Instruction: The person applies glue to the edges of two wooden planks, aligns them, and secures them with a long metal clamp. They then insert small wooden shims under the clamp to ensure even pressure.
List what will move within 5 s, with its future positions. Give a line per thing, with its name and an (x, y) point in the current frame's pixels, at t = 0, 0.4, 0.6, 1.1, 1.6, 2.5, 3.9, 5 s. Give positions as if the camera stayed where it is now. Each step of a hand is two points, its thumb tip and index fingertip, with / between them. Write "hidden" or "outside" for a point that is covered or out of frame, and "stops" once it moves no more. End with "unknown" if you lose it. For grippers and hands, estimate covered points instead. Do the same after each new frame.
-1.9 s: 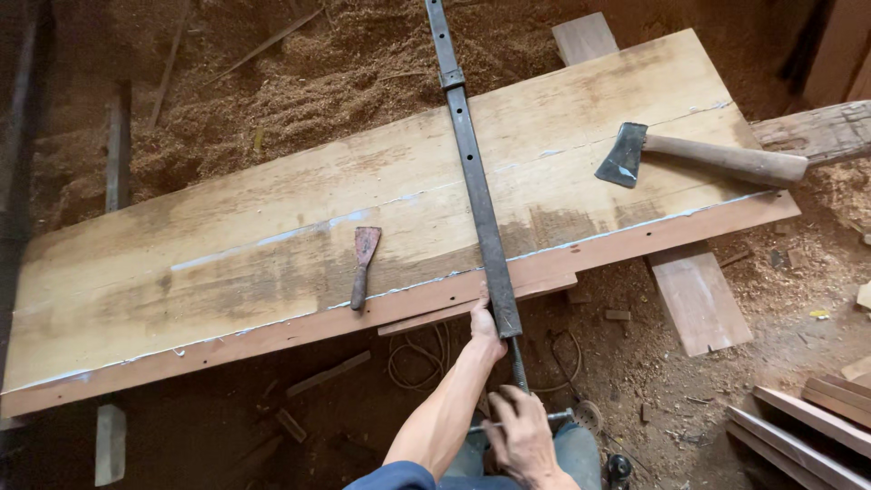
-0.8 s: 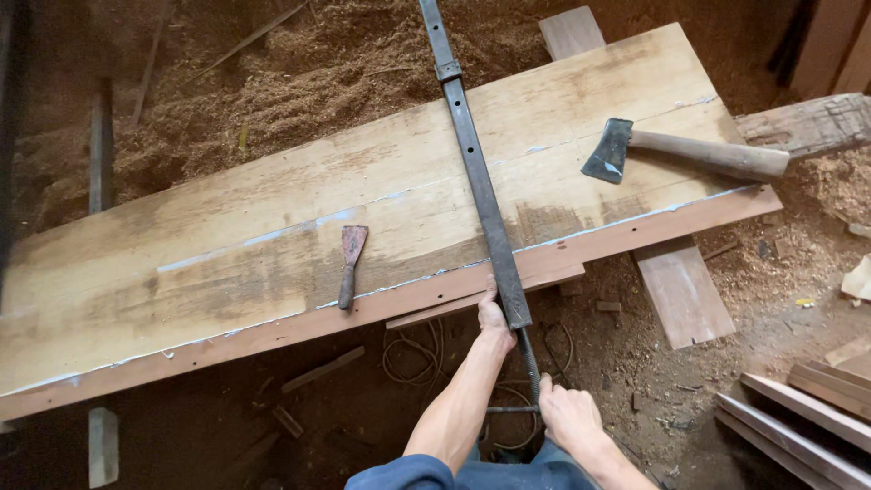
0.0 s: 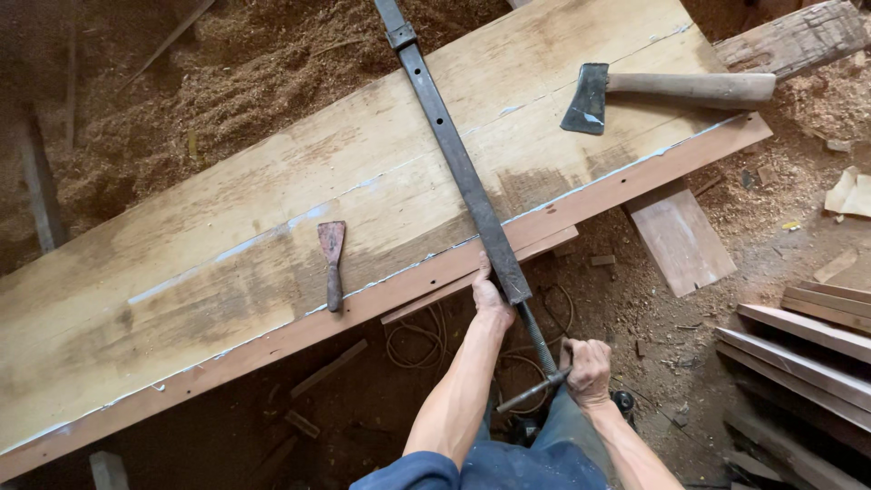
long metal bar clamp: (472, 191) (483, 200) (471, 208) (477, 200) (477, 200) (554, 179) hidden (557, 174)
left hand: (481, 253)/(503, 256) (486, 252)/(509, 255) (472, 258)/(496, 263) (471, 258)/(495, 262) (470, 265)/(495, 271) (683, 326)/(674, 330) unknown
right hand: (565, 344)/(570, 344) (517, 361)/(513, 365) (509, 369)/(509, 374) (566, 370)/(566, 366) (606, 360)/(580, 371) (615, 339)/(614, 327) (621, 273)/(617, 266) (682, 319)/(676, 303)

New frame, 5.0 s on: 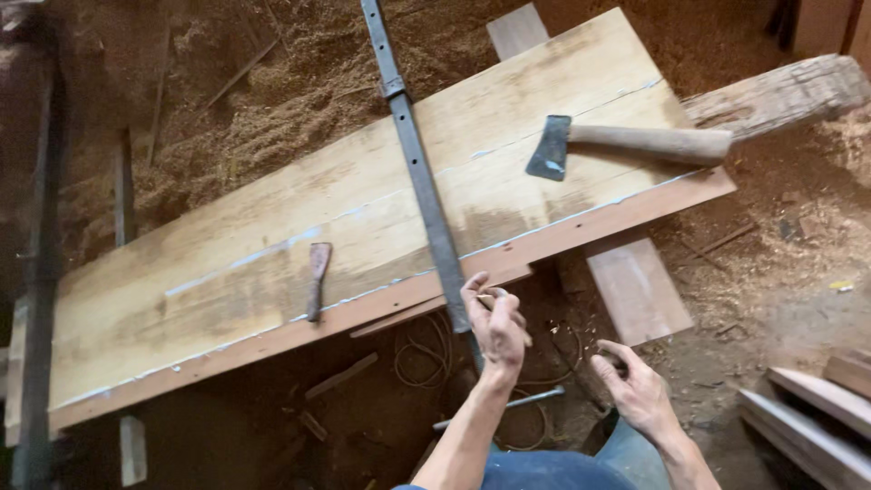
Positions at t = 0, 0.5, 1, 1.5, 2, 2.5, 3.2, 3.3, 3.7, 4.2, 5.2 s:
long metal bar clamp: (430, 211) (416, 228) (400, 229) (416, 211) (414, 211) (406, 204) (417, 229) (416, 232) (415, 228) (417, 220) (410, 213)
small wooden shim: (487, 299) (458, 338) (475, 318) (475, 318) (476, 314) (480, 307) (463, 329) (459, 330) (462, 328) (470, 326) (477, 317)
left hand: (512, 292)/(492, 272) (450, 290)/(440, 294) (436, 271)/(456, 289) (446, 270)/(459, 284) (450, 267)/(461, 277) (453, 263)/(465, 270) (444, 283)/(456, 292) (443, 283)/(455, 294) (444, 282)/(455, 293) (448, 278)/(458, 287) (452, 270)/(463, 278)
right hand: (598, 360)/(601, 340) (567, 368)/(562, 366) (451, 419)/(464, 407) (478, 392)/(480, 379) (529, 385)/(489, 369) (472, 410)/(470, 386) (507, 418)/(483, 396) (526, 416)/(485, 397) (489, 412)/(489, 411) (476, 407)/(492, 413) (459, 428)/(464, 409)

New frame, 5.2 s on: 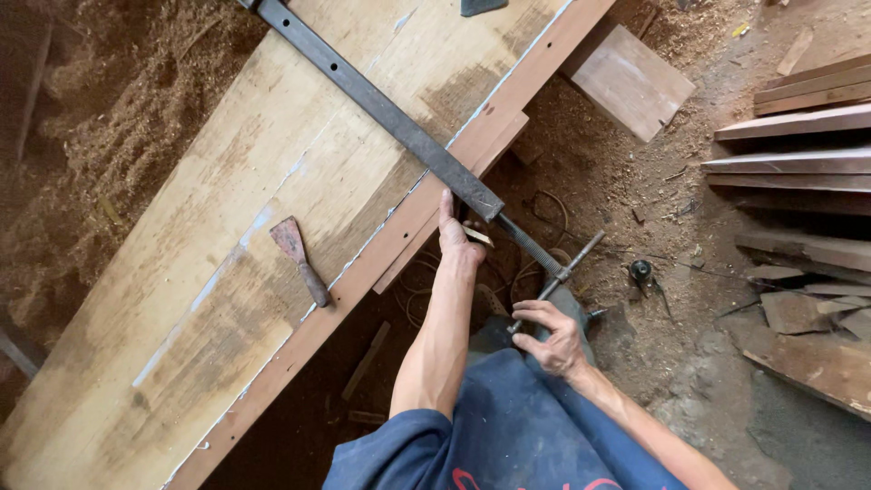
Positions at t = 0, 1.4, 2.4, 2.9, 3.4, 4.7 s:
long metal bar clamp: (399, 125) (386, 126) (388, 118) (386, 118) (388, 116) (378, 131)
small wooden shim: (478, 235) (464, 242) (465, 254) (463, 254) (465, 253) (447, 276)
left hand: (446, 190)/(459, 194) (435, 196)/(450, 202) (443, 198)/(457, 209) (447, 199)/(459, 203) (445, 198)/(456, 206) (435, 223)/(448, 247)
right hand: (524, 334)/(522, 314) (536, 284)/(546, 272) (559, 282)/(559, 268) (544, 292)/(540, 288) (547, 303)/(560, 290) (536, 279)/(551, 279)

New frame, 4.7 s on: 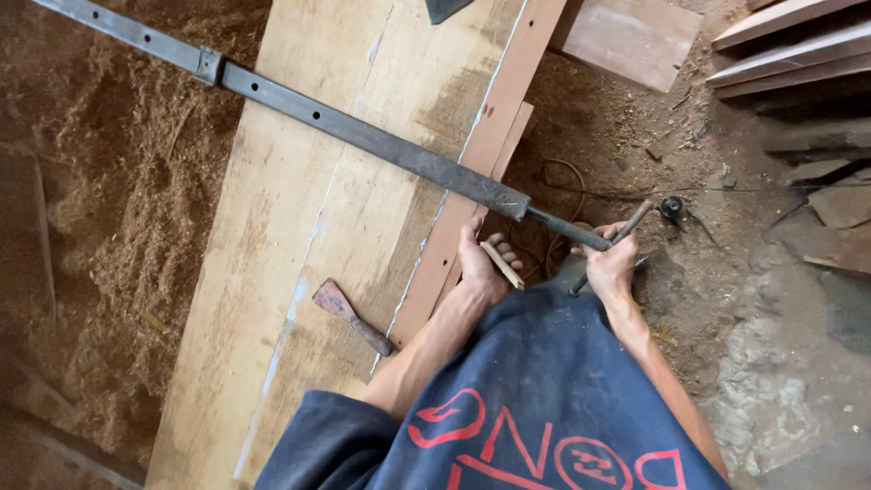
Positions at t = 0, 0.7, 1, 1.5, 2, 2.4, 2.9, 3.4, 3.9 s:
long metal bar clamp: (381, 143) (394, 116) (413, 128) (401, 144) (367, 142) (374, 143) (351, 145) (349, 132) (366, 141)
small wooden shim: (502, 265) (200, 91) (241, 89) (231, 103) hidden hidden hidden hidden hidden
left hand: (473, 218)/(493, 237) (191, 94)/(191, 99) (235, 93)/(239, 85) (230, 104)/(233, 92) (232, 98)/(238, 83) (233, 100)/(240, 85) (223, 102)/(229, 86) (221, 98)/(230, 82) (234, 105)/(241, 88)
right hand: (587, 237)/(604, 232) (551, 226)/(569, 229) (554, 240)/(569, 240) (558, 250)/(571, 249) (582, 270)/(586, 237) (587, 231)/(579, 242) (569, 236)/(572, 232) (572, 244)/(575, 224) (573, 224)/(571, 244)

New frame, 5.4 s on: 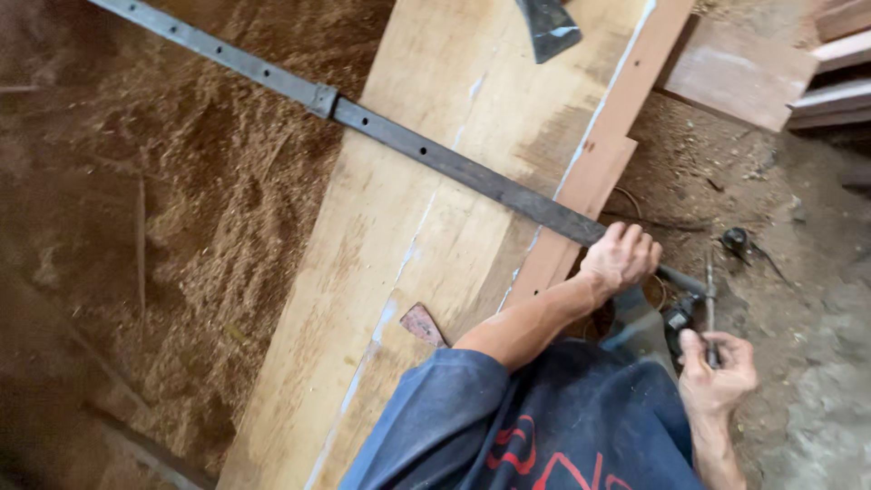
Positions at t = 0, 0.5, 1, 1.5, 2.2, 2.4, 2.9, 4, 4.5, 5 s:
long metal bar clamp: (456, 166) (456, 166) (477, 175) (564, 170) (492, 185) (490, 176) (482, 166) (472, 157) (491, 160) (514, 172)
left hand: (649, 258)/(642, 256) (646, 261)/(638, 256) (613, 267)/(655, 233) (616, 261)/(664, 227) (618, 262)/(636, 238) (625, 239)/(637, 226) (618, 225)/(632, 214) (630, 231)/(646, 216) (636, 247)/(659, 220) (632, 242)/(662, 223)
right hand: (687, 337)/(706, 336) (754, 206)/(761, 208) (803, 219)/(802, 229) (781, 335)/(781, 355) (668, 359)/(685, 377) (664, 352)/(681, 369) (695, 371)/(711, 387) (749, 199)/(751, 210) (738, 294)/(733, 294) (714, 389)/(734, 380)

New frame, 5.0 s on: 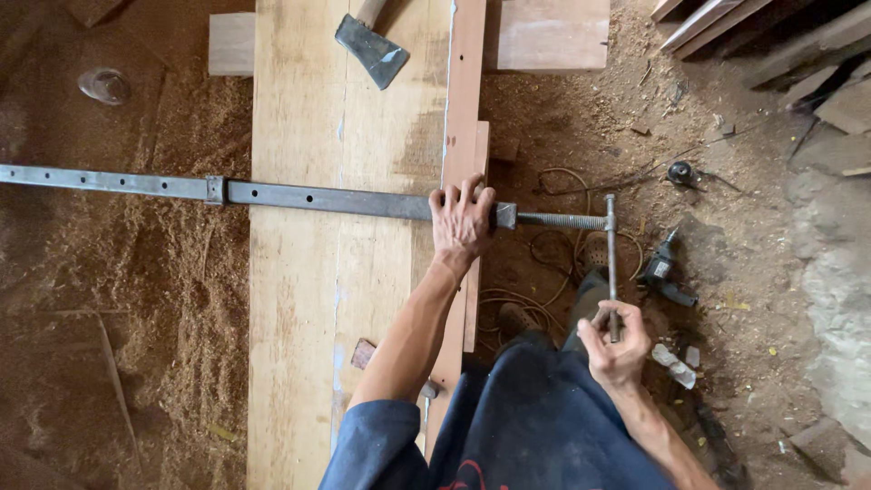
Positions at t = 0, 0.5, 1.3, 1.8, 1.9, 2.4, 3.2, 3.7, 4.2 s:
long metal bar clamp: (338, 201) (312, 204) (319, 199) (322, 191) (320, 191) (326, 201) (336, 198) (365, 200) (362, 217)
left hand: (480, 218)/(490, 192) (505, 214)/(507, 212) (502, 214)/(506, 206) (510, 212)/(514, 203) (511, 213)/(512, 205) (520, 218)/(521, 210) (608, 216)/(599, 203) (614, 229)/(616, 229) (598, 234)/(610, 252)
right hand: (589, 315)/(602, 300) (655, 181)/(645, 195) (607, 67)/(611, 73) (599, 208)/(598, 209) (586, 230)/(591, 225) (581, 295)/(577, 302) (626, 283)/(619, 283) (677, 72)/(659, 108) (613, 84)/(619, 107)

